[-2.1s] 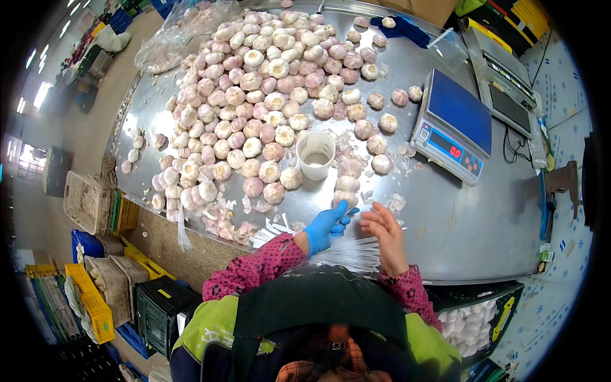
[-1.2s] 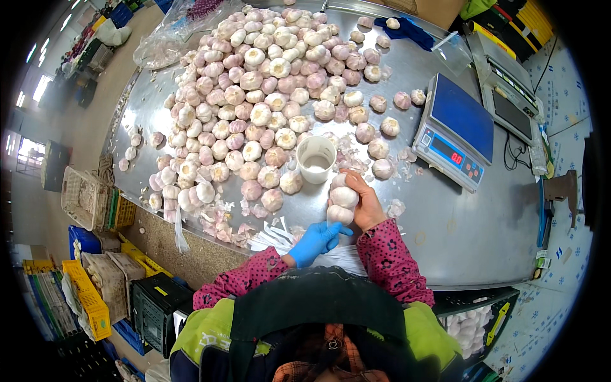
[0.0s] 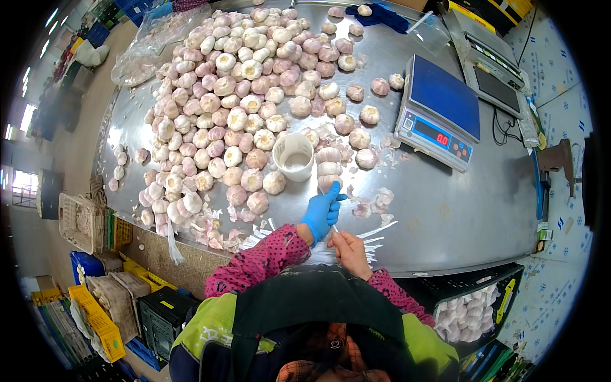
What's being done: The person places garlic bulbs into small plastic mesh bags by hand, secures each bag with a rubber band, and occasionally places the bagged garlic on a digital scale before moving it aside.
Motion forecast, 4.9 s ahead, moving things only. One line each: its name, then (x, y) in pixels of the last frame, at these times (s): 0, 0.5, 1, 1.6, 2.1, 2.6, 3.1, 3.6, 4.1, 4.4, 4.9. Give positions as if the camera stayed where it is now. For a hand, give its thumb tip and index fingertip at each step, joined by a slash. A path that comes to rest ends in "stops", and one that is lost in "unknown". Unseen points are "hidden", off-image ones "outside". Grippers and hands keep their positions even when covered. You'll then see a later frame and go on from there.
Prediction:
mesh bag of garlic: (328, 169) (336, 183) (318, 228) (317, 230) (333, 228) (415, 233) hidden hidden hidden hidden hidden
white mesh garlic bag: hidden hidden hidden hidden hidden hidden hidden hidden (299, 244) (306, 238) (317, 231)
left hand: (337, 183)/(344, 198) (322, 200)/(318, 198) (312, 220)/(315, 213) (309, 217)/(317, 211) (331, 217)/(328, 214) (355, 232)/(361, 224) (303, 198)/(308, 195) (271, 240)/(280, 238) (295, 235)/(300, 228) (307, 233)/(310, 236) (323, 242)/(320, 234)
right hand: (334, 234)/(329, 246) (337, 209)/(341, 213) (310, 202)/(307, 204) (323, 219)/(317, 213) (343, 210)/(345, 205) (413, 226)/(418, 225) (495, 290)/(497, 291) (316, 249)/(316, 246) (314, 248)/(316, 245) (310, 232)/(316, 229) (324, 202)/(321, 205)

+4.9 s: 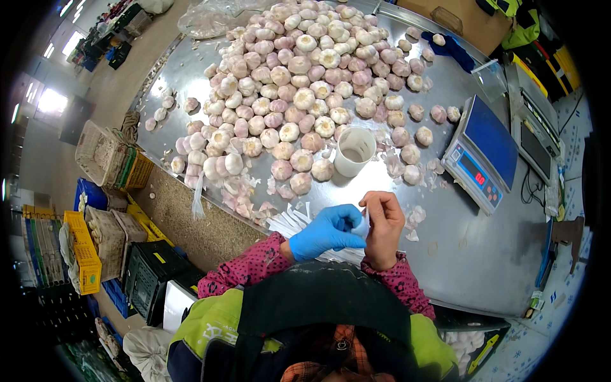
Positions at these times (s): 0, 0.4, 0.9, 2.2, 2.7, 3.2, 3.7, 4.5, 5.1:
white plastic cup: (355, 151) (355, 151) (354, 170) (333, 167) (333, 167) (333, 167) (333, 167) (341, 164) (348, 162)
white mesh garlic bag: (362, 223) (330, 193) (353, 170) (334, 165) (334, 165) (334, 165) (334, 165) (345, 153) (354, 143)
garlic bulb: hidden hidden hidden (274, 175) (252, 176) (249, 179) (332, 161) hidden hidden
garlic bulb: hidden hidden hidden (295, 170) (285, 175) (275, 179) (354, 202) hidden hidden
garlic bulb: hidden hidden hidden (311, 154) (328, 176) (346, 202) (365, 230) hidden hidden
left hand: (361, 236)/(361, 228) (322, 166)/(323, 159) (333, 162)/(333, 161) (260, 179)/(264, 156) (251, 182)/(250, 166) (231, 181)/(251, 169) (339, 178)/(328, 143) (310, 186)/(321, 191) (340, 119)/(341, 131)
right hand: (374, 199)/(370, 201) (352, 208)/(354, 207) (371, 163)/(374, 166) (374, 146)/(370, 133) (278, 188)/(273, 170) (275, 189)/(275, 167) (370, 188)/(339, 190) (296, 161)/(299, 132) (337, 166)/(342, 136)

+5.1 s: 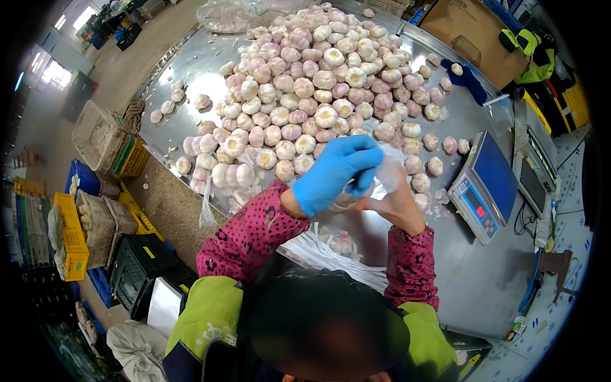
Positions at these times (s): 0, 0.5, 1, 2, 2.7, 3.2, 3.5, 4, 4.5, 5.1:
white plastic cup: (368, 188) (345, 190) (345, 190) (344, 179) (353, 186) stops
white mesh garlic bag: (380, 174) (462, 169) (494, 173) (495, 176) (464, 230) (379, 217) (369, 214) (368, 212) (365, 221) (364, 206)
left hand: (378, 154)/(376, 165) (319, 180)/(328, 178) (305, 208)/(310, 203) (354, 201)/(368, 176) (398, 254)/(404, 253) (379, 226)/(384, 238) (369, 223)/(378, 240) (356, 218)/(355, 240) (348, 230)/(338, 254) (361, 224)/(363, 240)
right hand: (361, 195)/(369, 165) (494, 170)/(486, 170) (509, 191)/(504, 190) (508, 208)/(517, 193) (490, 207)/(487, 218) (381, 258)/(375, 260) (365, 266)/(360, 269) (353, 264)/(349, 266) (373, 221)/(375, 205) (352, 243)/(359, 226)

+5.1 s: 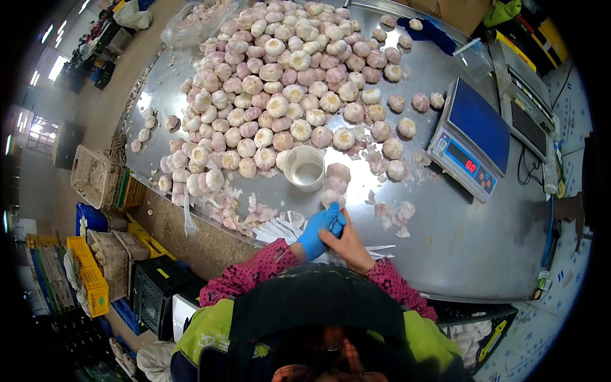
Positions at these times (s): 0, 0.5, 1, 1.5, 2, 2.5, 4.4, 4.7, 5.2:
white mesh garlic bag: (335, 185) (343, 178) (350, 201) (331, 246) (334, 234) (348, 228) hidden hidden hidden
white mesh garlic bag: hidden hidden hidden hidden hidden hidden (334, 251) (311, 235) (316, 228)
left hand: (334, 204)/(342, 220) (346, 192)/(349, 209) (333, 210)/(330, 207) (328, 232)/(332, 228) (333, 211)/(334, 216) (343, 223)/(344, 218) (322, 222)/(337, 224) (308, 217)/(323, 218) (309, 219)/(320, 212)
right hand: (325, 225)/(334, 206) (343, 236)/(338, 244) (346, 219)/(350, 221) (331, 217)/(326, 219) (342, 225)/(342, 215) (357, 222)/(360, 221) (365, 273)/(366, 270) (369, 257)/(369, 250) (332, 236)/(338, 236)

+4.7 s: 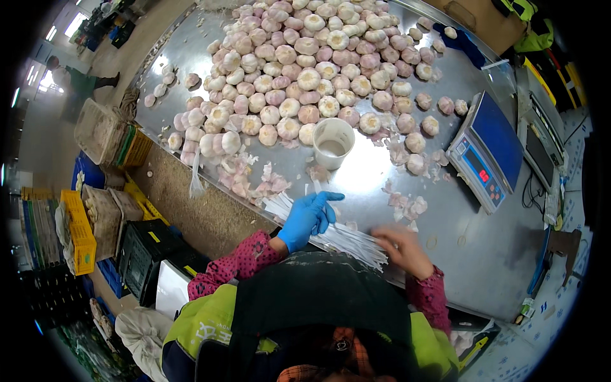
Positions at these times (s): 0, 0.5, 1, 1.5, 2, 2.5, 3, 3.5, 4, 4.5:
white plastic cup: (333, 143) (333, 143) (333, 143) (335, 172) (327, 189) (313, 130) stops
white mesh garlic bag: (327, 212) (335, 205) (324, 195) (336, 172) (327, 189) stops
white garlic bulb: hidden (310, 134) (310, 134) (310, 134) (310, 134) (311, 131) (308, 144) (298, 155) (310, 175) (323, 186)
pinkish garlic bulb: hidden hidden hidden hidden hidden hidden (343, 95) (351, 181) hidden hidden
left hand: (325, 194)/(340, 198) (327, 196)/(339, 191) (317, 173)/(318, 158) (310, 156)/(316, 158) (329, 212)/(326, 164) (314, 155)/(323, 136) (311, 152)/(313, 133) (284, 155)/(298, 139) (317, 194)/(306, 156) (315, 191)/(314, 160)
right hand: (379, 245)/(380, 238) (348, 217)/(354, 218) (343, 197)/(341, 198) (352, 160)/(359, 167) (344, 205)/(338, 164) (334, 105)/(322, 95) (339, 101)/(339, 87) (340, 191)/(354, 163) (351, 165)/(351, 152) (359, 137)/(365, 116)

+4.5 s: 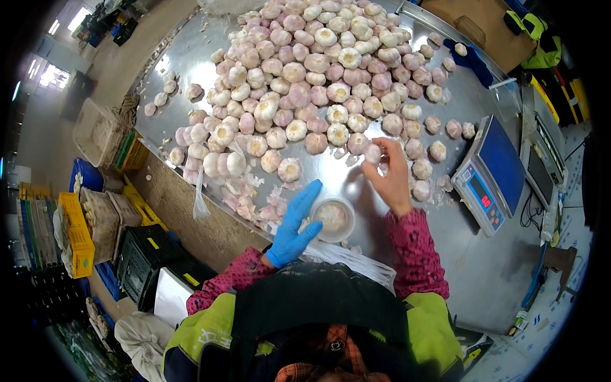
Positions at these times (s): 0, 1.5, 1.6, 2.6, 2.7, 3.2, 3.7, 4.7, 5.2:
white mesh garlic bag: (331, 220) (409, 191) (398, 189) (375, 184) (373, 183) (375, 179) (373, 179) (353, 235) (356, 215)
left hand: (323, 222)/(323, 190) (359, 223)/(365, 194) (370, 222)/(378, 209) (364, 199)/(370, 213) (361, 200)/(366, 214) (365, 201)/(371, 213) (377, 197)/(378, 212) (351, 227)/(359, 220) (353, 202)/(350, 206)
right hand: (368, 165)/(375, 143) (423, 198)/(417, 171) (410, 210)/(402, 188) (352, 238)/(350, 241) (371, 226)/(371, 230) (375, 196)/(380, 201) (358, 239)/(348, 247) (350, 204)/(345, 211) (356, 224)/(361, 213)

